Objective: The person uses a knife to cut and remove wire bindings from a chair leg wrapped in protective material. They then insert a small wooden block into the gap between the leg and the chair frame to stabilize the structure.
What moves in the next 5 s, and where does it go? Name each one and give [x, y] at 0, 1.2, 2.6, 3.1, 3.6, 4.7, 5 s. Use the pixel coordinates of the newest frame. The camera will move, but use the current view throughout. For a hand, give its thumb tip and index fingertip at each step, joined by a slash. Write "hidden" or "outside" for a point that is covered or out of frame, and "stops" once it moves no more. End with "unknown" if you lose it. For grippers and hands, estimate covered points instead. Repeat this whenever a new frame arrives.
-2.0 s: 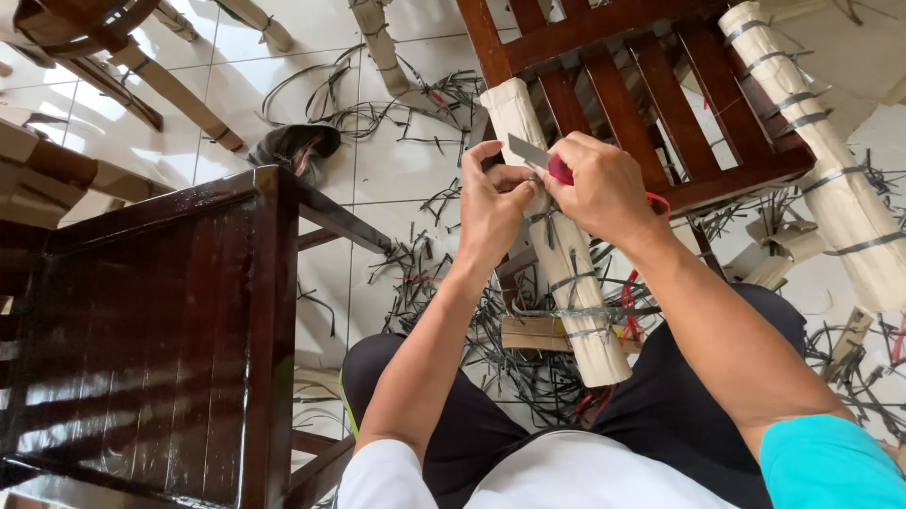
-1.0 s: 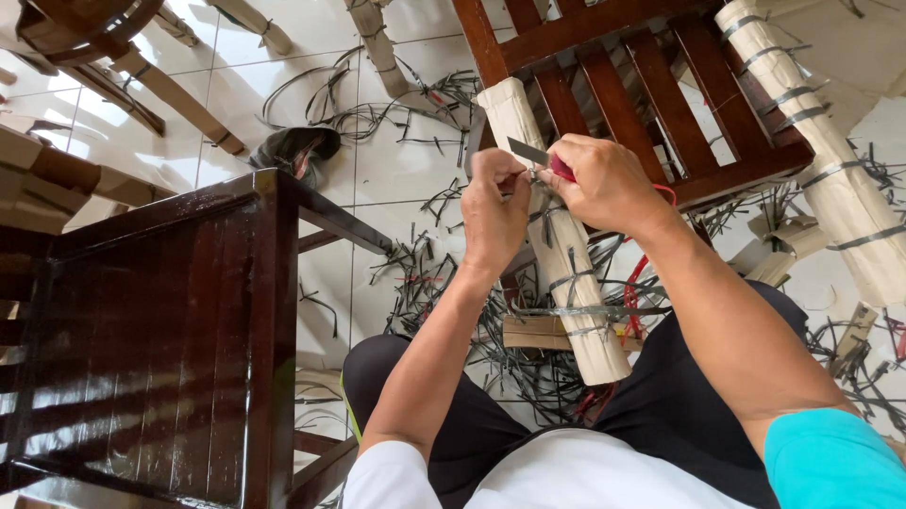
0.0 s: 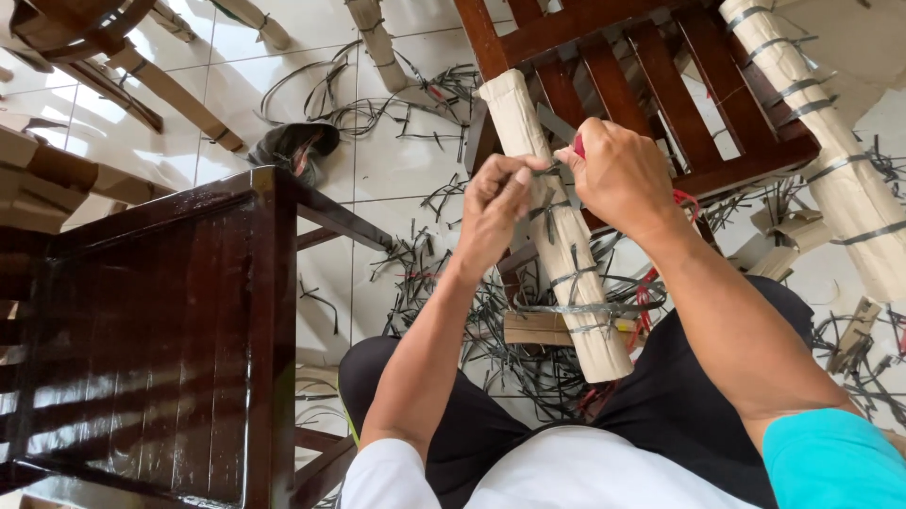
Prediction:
red-handled knife: [579, 146] [596, 147] [573, 148] [581, 129] [596, 152] [708, 107] [635, 110]
long gray plastic twine: [569, 308] [578, 312] [558, 224] [553, 223] [555, 163] [629, 193] [601, 188]
left hand: [527, 169]/[538, 174] [526, 176]/[536, 167] [522, 174]/[534, 163] [504, 172]/[520, 136] [507, 162]/[501, 122] [495, 172]/[498, 170] [518, 172]/[534, 183]
right hand: [563, 154]/[586, 157] [567, 155]/[580, 168] [534, 165]/[534, 165] [560, 139]/[583, 148] [556, 164]/[551, 165] [671, 125]/[670, 138] [619, 141]/[615, 151]

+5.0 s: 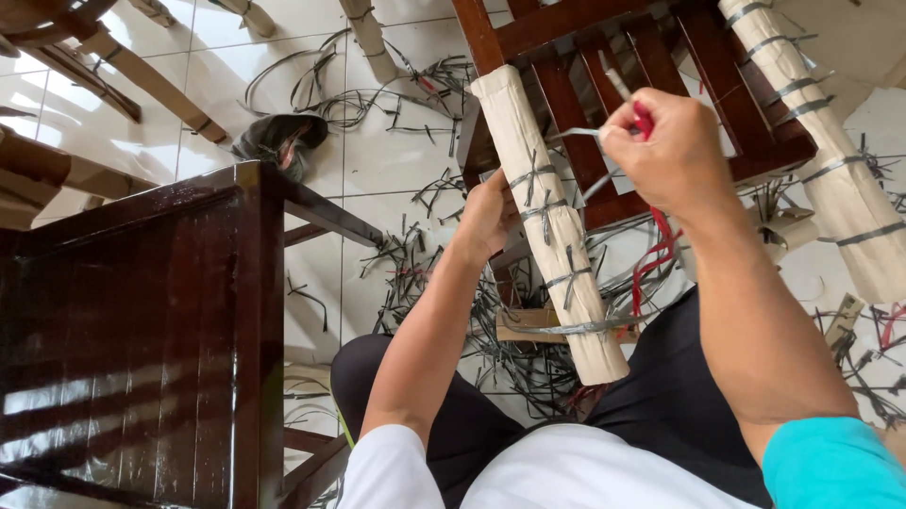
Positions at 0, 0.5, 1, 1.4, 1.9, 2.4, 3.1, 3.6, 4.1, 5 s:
red-handled knife: [634, 107] [597, 111] [579, 115] [574, 115] [586, 98] [527, 128] [603, 126] [540, 96] [539, 97] [536, 68]
long gray plastic twine: [597, 187] [588, 203] [588, 191] [585, 192] [633, 224] [597, 290] [559, 257] [539, 240] [508, 212] [499, 166]
left hand: [512, 169]/[528, 180] [529, 165]/[540, 162] [517, 144]/[530, 142] [515, 133]/[525, 127] [464, 114]/[471, 121] [512, 136]/[521, 88] [521, 128]/[526, 122] [531, 119]/[537, 128] [516, 108]/[516, 98] [493, 94]/[494, 100]
right hand: [617, 139]/[613, 149] [587, 135]/[587, 142] [576, 130]/[583, 150] [571, 128]/[581, 154] [559, 110]/[564, 129] [512, 154]/[501, 148] [578, 125]/[567, 121] [522, 111]/[529, 111] [533, 112]/[542, 117] [523, 80]/[521, 60]

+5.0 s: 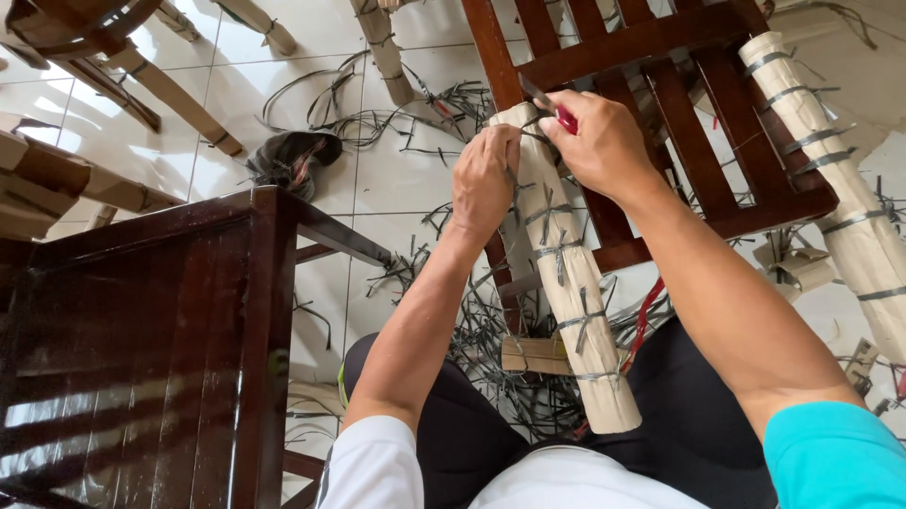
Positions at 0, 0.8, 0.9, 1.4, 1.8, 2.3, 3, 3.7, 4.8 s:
red-handled knife: [556, 112] [545, 111] [545, 110] [548, 102] [538, 104] [550, 98] [550, 95] [539, 101] [545, 93]
long gray plastic twine: [515, 205] [512, 212] [513, 212] [496, 177] [484, 169] [476, 173] [493, 150] [487, 143] [502, 136]
left hand: [513, 136]/[514, 141] [510, 138]/[511, 142] [497, 152]/[506, 149] [486, 135]/[482, 146] [492, 127]/[489, 137] [485, 129]/[482, 140] [503, 107]/[498, 111] [488, 110]/[504, 101] [496, 116]/[493, 107]
right hand: [544, 123]/[541, 103] [545, 123]/[556, 130] [544, 122]/[554, 129] [552, 113]/[556, 129] [527, 116]/[535, 129] [549, 108]/[558, 121] [544, 102]/[555, 115] [534, 108]/[537, 116] [538, 104]/[545, 115]

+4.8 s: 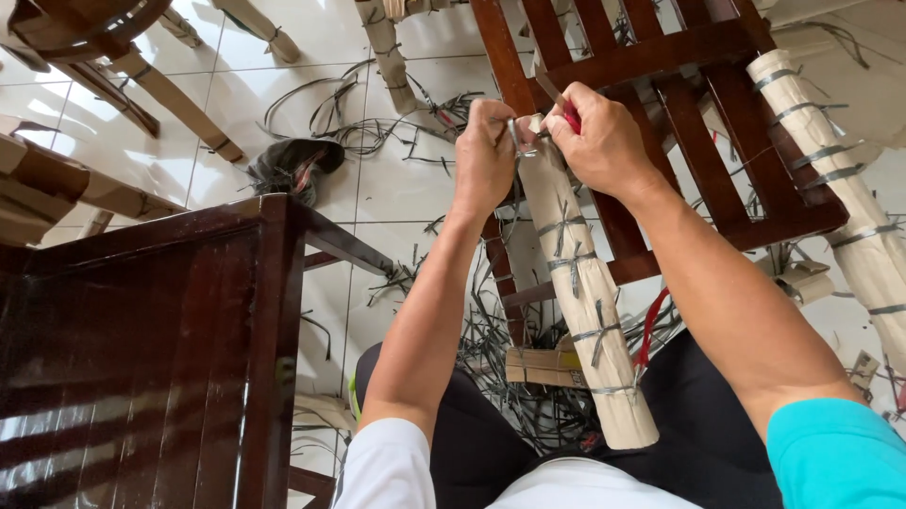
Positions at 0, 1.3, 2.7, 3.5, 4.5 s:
red-handled knife: [561, 105] [574, 108] [539, 113] [531, 107] [533, 108]
long gray plastic twine: [517, 147] [525, 136] [513, 173] [505, 171] [498, 177]
left hand: [511, 127]/[508, 117] [539, 121]/[524, 115] [500, 149]/[500, 151] [484, 137]/[487, 142] [497, 131]/[502, 130]
right hand: [554, 116]/[560, 127] [548, 116]/[589, 137] [522, 128]/[544, 131] [518, 119]/[525, 122] [516, 125]/[534, 128]

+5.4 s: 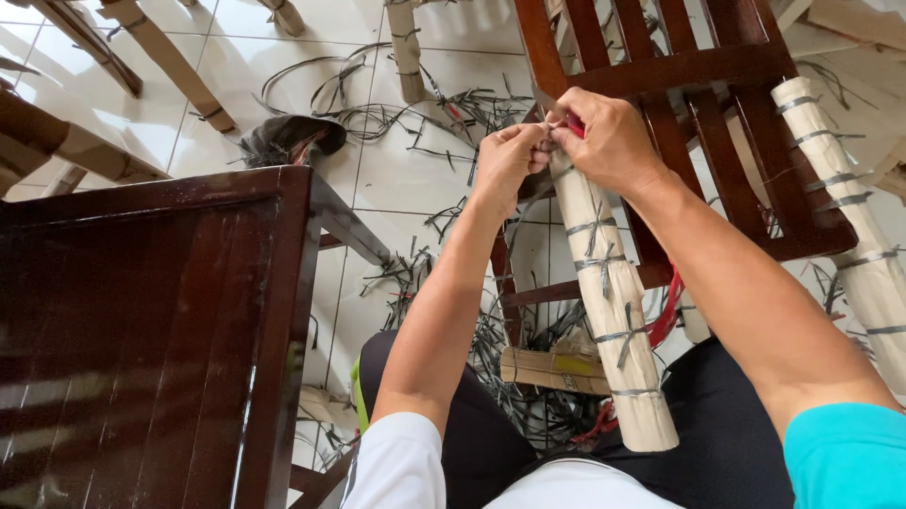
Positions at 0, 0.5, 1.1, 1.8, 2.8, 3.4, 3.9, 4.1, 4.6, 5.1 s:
red-handled knife: [565, 120] [556, 129] [563, 116] [576, 106] [601, 111] [575, 148] [609, 112] [634, 158] [699, 165] [726, 164]
long gray plastic twine: [539, 189] [537, 202] [548, 188] [555, 184] [544, 156] [509, 183] [541, 179] [587, 193] [640, 266] [664, 259]
left hand: [548, 131]/[549, 139] [537, 139]/[517, 124] [528, 138]/[532, 140] [540, 139]/[537, 147] [539, 145]/[550, 134] [525, 130]/[527, 133] [556, 149]/[547, 154] [571, 174]/[575, 173] [617, 182]/[612, 181] [637, 181]/[625, 160]
right hand: [556, 131]/[558, 122] [562, 131]/[562, 131] [562, 130]/[553, 137] [569, 118]/[576, 124] [575, 120]/[580, 134] [572, 164]/[594, 163] [590, 92]/[601, 127] [587, 171]/[605, 164] [672, 190]/[668, 188] [700, 157]/[732, 193]

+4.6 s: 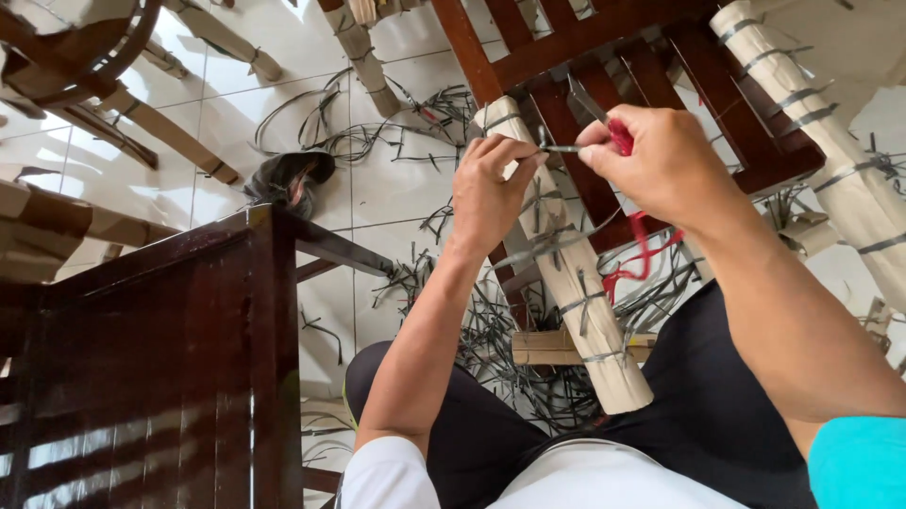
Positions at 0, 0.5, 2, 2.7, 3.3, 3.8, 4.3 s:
red-handled knife: [609, 124] [636, 117] [565, 158] [592, 136] [599, 119] [529, 143] [546, 134]
long gray plastic twine: [580, 235] [599, 223] [562, 241] [573, 236] [573, 219] [547, 229] [496, 205]
left hand: [543, 157]/[539, 157] [553, 154]/[543, 135] [535, 185]/[537, 174] [470, 157]/[495, 154] [517, 158]/[525, 152] [511, 170]/[530, 146] [519, 150]/[525, 151]
right hand: [588, 154]/[588, 153] [611, 116]/[648, 144] [573, 170]/[585, 170] [572, 157]/[576, 168] [569, 127]/[579, 150] [507, 155]/[521, 171] [523, 143]/[535, 131]

